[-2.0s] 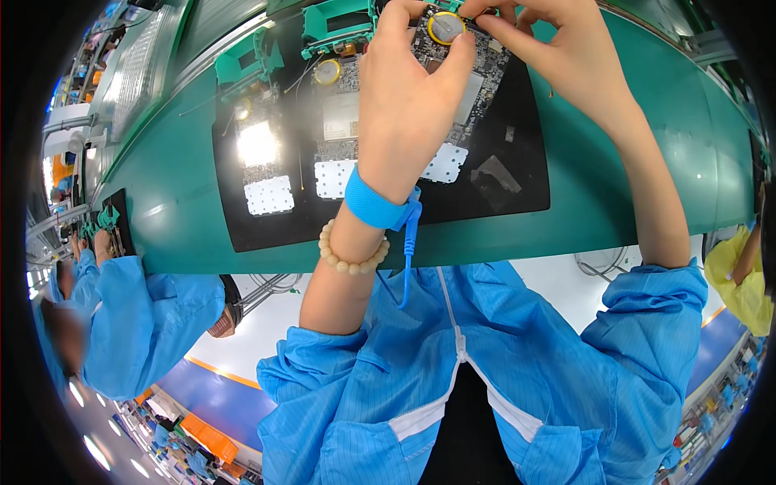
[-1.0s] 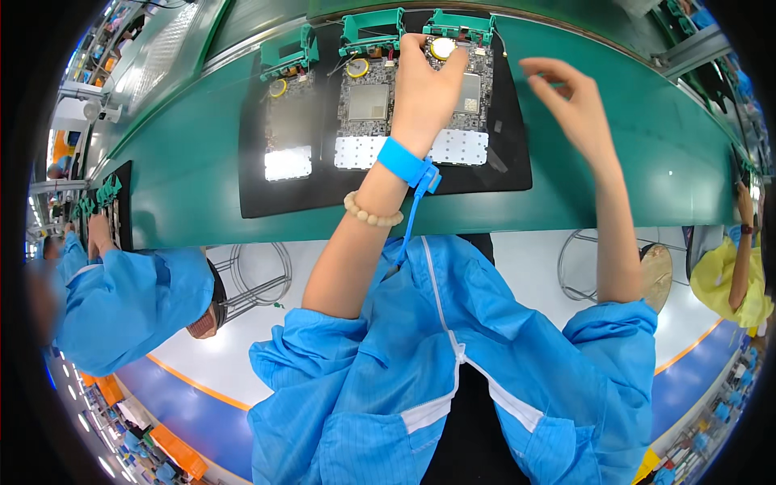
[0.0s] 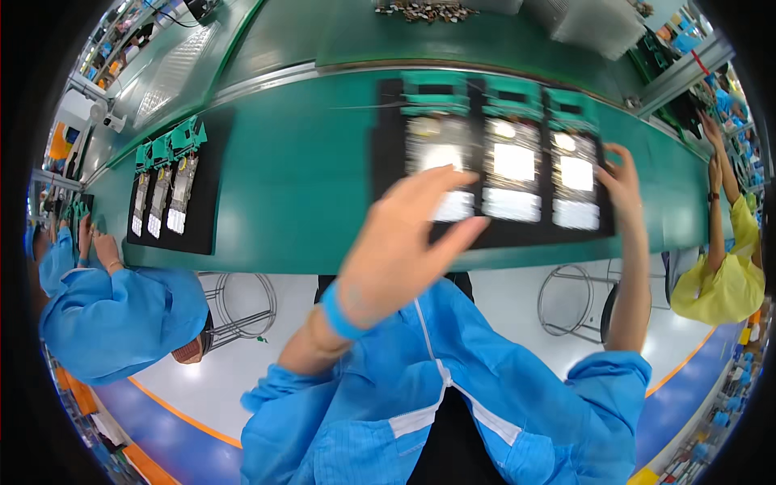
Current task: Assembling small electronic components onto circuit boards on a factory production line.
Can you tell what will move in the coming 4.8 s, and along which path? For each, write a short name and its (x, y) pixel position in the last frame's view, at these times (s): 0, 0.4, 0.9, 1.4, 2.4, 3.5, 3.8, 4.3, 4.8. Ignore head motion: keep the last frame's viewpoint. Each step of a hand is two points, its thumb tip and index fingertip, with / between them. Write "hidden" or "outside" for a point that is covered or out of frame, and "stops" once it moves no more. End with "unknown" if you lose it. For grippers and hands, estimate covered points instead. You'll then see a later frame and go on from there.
black tray mat: (491, 164) (652, 200) (627, 191) stops
black tray mat: (179, 184) (191, 190) (201, 196) (207, 199) (198, 191) (239, 196) stops
circuit board with green bracket: (141, 194) (141, 194) (141, 194) (141, 194) (141, 194) (148, 194) (152, 192) stops
small dark component: hidden hidden hidden hidden (170, 88) (150, 157) (153, 156) (152, 160) (136, 171)
left hand: (459, 214)/(458, 169) (150, 219)/(147, 217) (135, 228)/(132, 210) (140, 225)/(135, 208) (153, 208)/(145, 196) (152, 169)/(153, 159) (155, 168)/(156, 159) stops
right hand: (598, 172)/(606, 148) (688, 214)/(690, 202) (527, 42)/(518, 31) (408, 28)/(408, 22) (170, 83)/(170, 80) (151, 158)/(151, 154) (154, 156)/(154, 153) (153, 160)/(153, 155) (140, 172)/(134, 171)

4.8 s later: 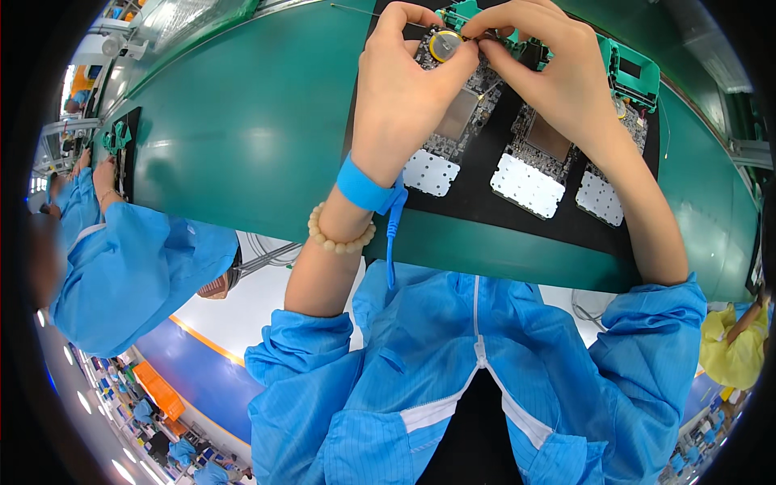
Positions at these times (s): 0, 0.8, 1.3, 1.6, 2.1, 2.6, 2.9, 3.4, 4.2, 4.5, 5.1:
circuit board with green bracket: (453, 107) (441, 104) (434, 90) (441, 92) stops
circuit board with green bracket: (546, 133) (546, 133) (546, 133) (546, 133) (546, 133) (544, 130) (555, 139) (559, 132) (556, 129) (560, 126) (545, 100)
small dark component: hidden outside outside outside (618, 31) (573, 73) (582, 82) (583, 70) (586, 83) (582, 76) hidden
left hand: (466, 48)/(436, 26) (446, 70)/(423, 51) (424, 54)/(408, 39) (410, 69)/(392, 51) (443, 92)/(426, 87) (556, 119)/(518, 78) (567, 102)/(529, 71) (571, 91)/(552, 68) (572, 86)/(553, 65) (576, 85)/(549, 63) (553, 90)/(524, 41)
right hand: (489, 48)/(484, 38) outside outside (606, 6)/outside (632, 35)/(620, 19) (583, 77)/(574, 65) (592, 88)/(582, 77) (594, 76)/(583, 67) (599, 91)/(593, 77) (587, 85)/(582, 67) outside

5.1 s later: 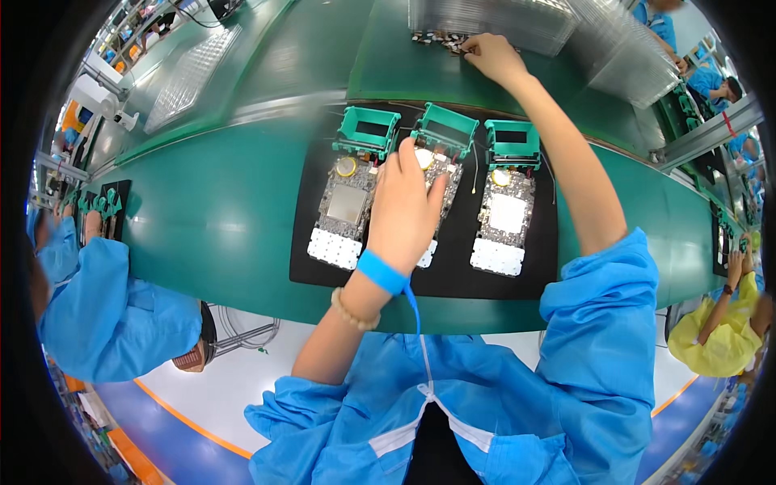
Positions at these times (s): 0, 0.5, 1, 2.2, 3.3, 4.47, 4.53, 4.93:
black tray mat: (427, 206) (427, 206) (427, 206) (427, 206) (427, 206) (651, 226) (654, 228) (615, 222)
black tray mat: (112, 212) (112, 212) (112, 212) (112, 212) (112, 212) (199, 232) (202, 230) (229, 229)
circuit board with green bracket: (434, 188) (643, 234) stops
circuit board with green bracket: (507, 204) (495, 206) (489, 193) (483, 204) (486, 201) (656, 235) stops
small dark component: hidden hidden (531, 120) (534, 156) hidden hidden hidden hidden
left hand: (440, 179)/(412, 143) (500, 215)/(475, 197) (514, 183)/(489, 158) (526, 175)/(501, 161) (520, 185)/(490, 167) (140, 214)/(138, 215) (144, 223)/(139, 222) (146, 235)/(143, 218)
right hand: (467, 55)/(466, 47) (470, 63)/(466, 59) (537, 129)/(528, 115) (540, 161)/(534, 152) (555, 172)/(560, 144) (689, 242)/(693, 232) (694, 239)/(697, 232) (611, 96)/(608, 85)

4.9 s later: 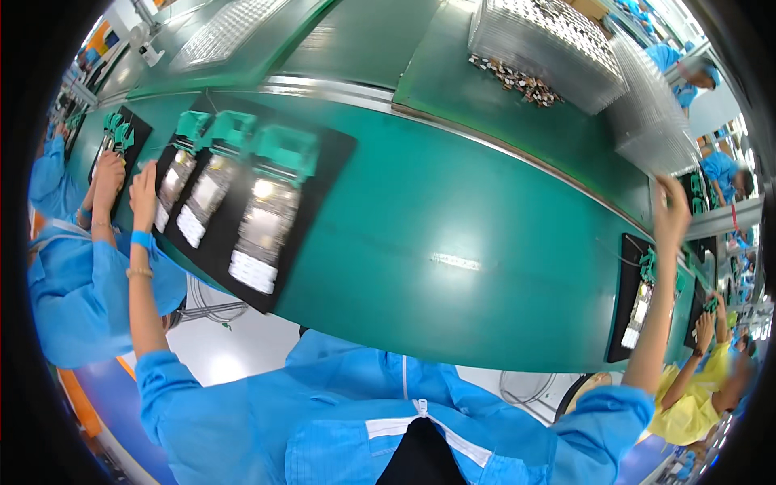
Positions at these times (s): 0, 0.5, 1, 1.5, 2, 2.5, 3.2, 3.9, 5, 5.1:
black tray mat: (242, 200) (253, 199) (255, 202) (267, 208) stops
circuit board with green bracket: (176, 173) (176, 173) (184, 187) (161, 187) (161, 182) (163, 182) (174, 183) (179, 178) stops
circuit board with green bracket: (210, 184) (210, 184) (210, 184) (210, 184) (210, 184) (210, 184) (210, 184) (210, 184) (228, 190) (224, 192)
small dark component: hidden (422, 43) (208, 76) (176, 138) (179, 137) (175, 141) (178, 150) hidden hidden hidden
small dark component: hidden hidden hidden hidden hidden hidden hidden (362, 47) (246, 143) (241, 143)
left hand: (150, 182)/(151, 162) (165, 190)/(158, 173) (195, 177)/(182, 164) (170, 156)/(172, 150) (176, 154)/(172, 154) (177, 155)/(173, 151) (186, 155)/(181, 155) (192, 156)/(185, 152) (232, 164)/(230, 151) (232, 161)/(227, 151)
right hand: (657, 183)/(657, 173) (421, 43)/(426, 38) (211, 86)/(205, 73) (177, 137)/(178, 133) (181, 138)/(182, 134) (178, 141)/(178, 136) (186, 154)/(174, 145) (363, 48)/(366, 41) (248, 146)/(247, 134) (245, 149)/(242, 139)

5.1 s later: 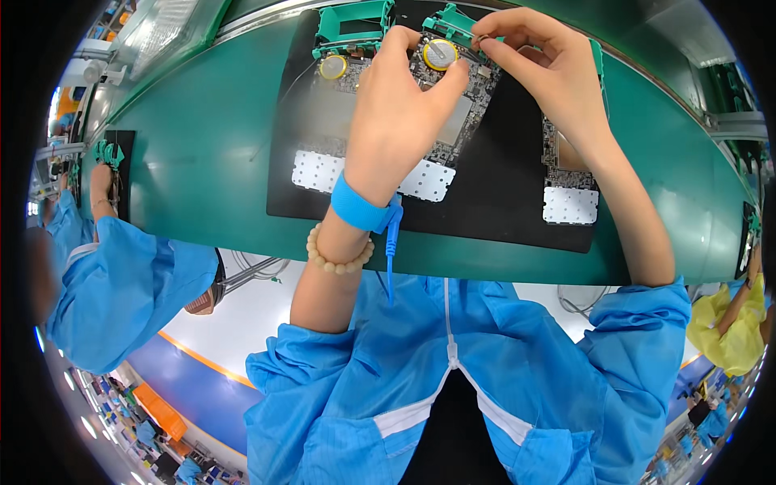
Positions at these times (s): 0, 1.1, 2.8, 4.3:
circuit board with green bracket: (451, 112) (453, 120) (452, 116) (442, 94)
left hand: (465, 65)/(426, 54) (468, 75)/(437, 63) (462, 63)/(438, 54) (455, 111)/(404, 46)
right hand: (488, 48)/(477, 34) (488, 50)/(480, 43) (486, 57)/(475, 44) outside

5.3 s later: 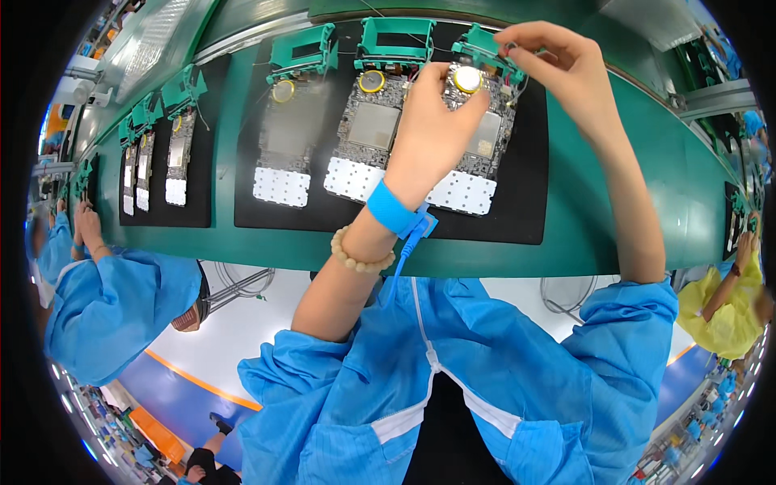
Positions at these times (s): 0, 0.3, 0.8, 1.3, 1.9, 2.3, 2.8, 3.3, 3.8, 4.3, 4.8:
black tray mat: (390, 136) (390, 136) (390, 136) (390, 136) (390, 136) (390, 136) (411, 118) (544, 144) (648, 177) (686, 186) (686, 186)
circuit board with green bracket: (480, 127) (494, 132) (491, 131) (490, 130) (481, 131) (476, 133) (475, 112) (703, 191) stops
small dark component: (504, 47) (521, 64) (526, 61) (531, 63) (516, 69) (516, 83) hidden hidden hidden hidden hidden
left hand: (486, 96)/(461, 75) (511, 91)/(479, 67) (514, 90)/(491, 65) (520, 89)/(495, 64) (508, 79)/(485, 59) (504, 86)/(476, 71) (508, 162)/(485, 93) (288, 192)/(281, 161) (164, 201)/(154, 201) (134, 185)/(132, 184) (135, 193)/(131, 180)
right hand: (515, 50)/(502, 37) (528, 72)/(516, 56) (531, 68)/(521, 56) (538, 69)/(527, 59) (537, 83)/(533, 69) (525, 95)/(527, 88) (539, 130)/(563, 107) (643, 170)/(656, 150) (702, 205)/(707, 196) (491, 107)/(470, 78) (225, 134)/(235, 130)

